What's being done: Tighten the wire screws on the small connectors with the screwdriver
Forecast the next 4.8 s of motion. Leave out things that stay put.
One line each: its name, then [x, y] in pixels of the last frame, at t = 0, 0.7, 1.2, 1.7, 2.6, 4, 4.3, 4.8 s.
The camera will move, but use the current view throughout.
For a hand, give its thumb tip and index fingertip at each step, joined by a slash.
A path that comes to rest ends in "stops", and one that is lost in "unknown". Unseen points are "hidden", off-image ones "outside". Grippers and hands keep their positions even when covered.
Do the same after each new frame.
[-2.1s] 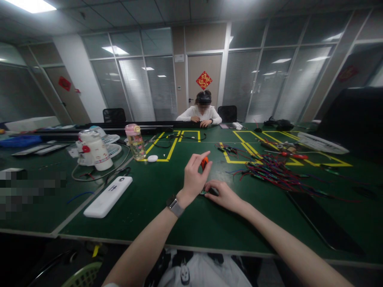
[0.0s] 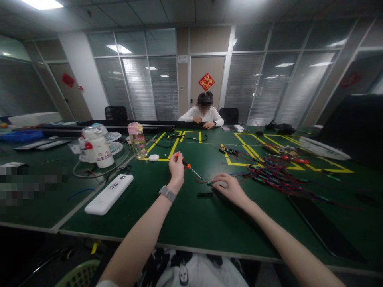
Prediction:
orange and black screwdriver: [189, 167] [195, 184] [195, 184] [197, 184] [195, 177] [208, 194] [209, 196] [210, 197]
small green connector with red wires: [209, 183] [209, 182] [210, 183] [208, 187] [208, 181] [222, 152] stops
small black connector housing: [205, 195] [205, 195] [205, 195] [207, 191] [207, 182] [220, 151] stops
left hand: [180, 154]/[181, 153] [202, 198]/[201, 191] [203, 196]/[201, 190] [204, 194]/[203, 187] [201, 183]/[203, 178] [218, 198]/[216, 197] [220, 200]/[217, 199] [221, 201]/[219, 200]
right hand: [214, 185]/[211, 184] [210, 190]/[209, 191] [214, 183]/[211, 183] [211, 187]/[209, 188] [209, 185]/[207, 183] [221, 154]/[223, 154] [224, 154]/[224, 154] [224, 146]/[227, 150]

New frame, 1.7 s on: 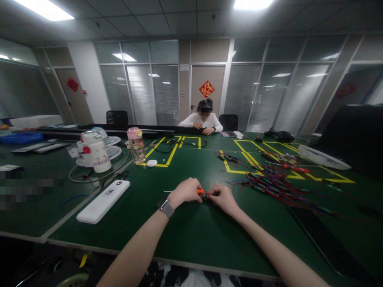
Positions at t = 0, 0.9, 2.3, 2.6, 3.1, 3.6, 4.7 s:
orange and black screwdriver: [195, 192] [193, 184] [206, 203] [207, 205] [208, 206] [210, 206] [193, 170]
small green connector with red wires: [206, 195] [206, 189] [221, 158] [222, 158] [221, 159] [221, 159] hidden
small black connector housing: [205, 199] [205, 190] [219, 158] stops
left hand: [202, 203]/[201, 196] [199, 191]/[201, 186] [216, 207]/[214, 206] [218, 209]/[216, 208] [219, 211]/[217, 210] [221, 212]/[220, 210] [200, 163]/[201, 166]
right hand: [209, 196]/[207, 196] [207, 193]/[205, 191] [220, 161]/[222, 161] [223, 161]/[224, 161] [223, 153]/[226, 156] [248, 152]/[245, 152] [199, 206]/[195, 204]

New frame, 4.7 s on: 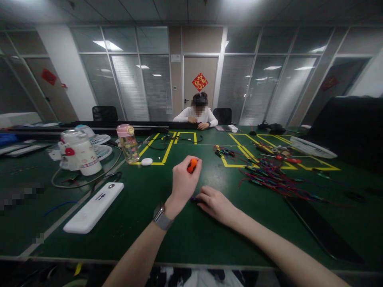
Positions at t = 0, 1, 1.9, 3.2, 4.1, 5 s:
orange and black screwdriver: [192, 169] [199, 179] [205, 182] [202, 183] stops
small green connector with blue and red wires: [196, 199] [197, 207] stops
left hand: [199, 161]/[200, 164] [198, 165]/[203, 172] [211, 166]/[218, 169] [212, 173]/[213, 168] [208, 169]/[215, 163] [210, 171]/[213, 167]
right hand: [199, 204]/[195, 202] [200, 210]/[199, 207] stops

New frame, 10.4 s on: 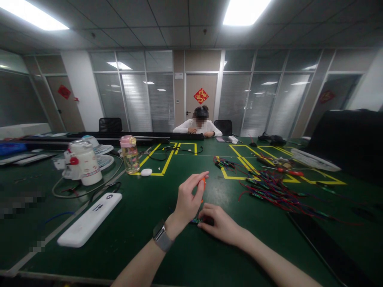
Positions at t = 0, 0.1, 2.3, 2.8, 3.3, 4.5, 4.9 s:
right hand: [201, 225]/[200, 225] [202, 225]/[199, 225] [240, 263]/[220, 230] unknown

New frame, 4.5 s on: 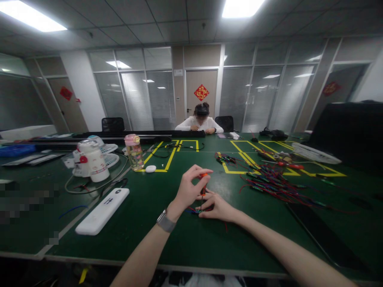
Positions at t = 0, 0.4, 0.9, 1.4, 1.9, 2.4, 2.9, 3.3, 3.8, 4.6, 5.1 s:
orange and black screwdriver: [203, 187] [202, 187] [200, 182] [203, 182] [204, 183] [209, 182] [201, 160] [202, 151] [204, 150] [201, 154] [199, 157]
small green connector with blue and red wires: [198, 211] [198, 212] [199, 210] [201, 211] [205, 211] [205, 204] [202, 178] [201, 173] stops
left hand: [209, 176]/[213, 173] [207, 174]/[210, 173] [199, 174]/[205, 171] [204, 175]/[211, 171] [201, 179]/[209, 171] [212, 177]/[219, 173] [201, 157]/[204, 155] [203, 146]/[205, 150] [209, 147]/[209, 147] [208, 146]/[204, 147] [204, 146]/[201, 144]
right hand: [199, 218]/[196, 214] [200, 219]/[194, 210] [203, 197]/[204, 198] [199, 219]/[199, 210] [201, 216]/[201, 213] [198, 206]/[197, 206] [201, 178]/[201, 178] [201, 173]/[201, 173] [200, 172]/[200, 170] stops

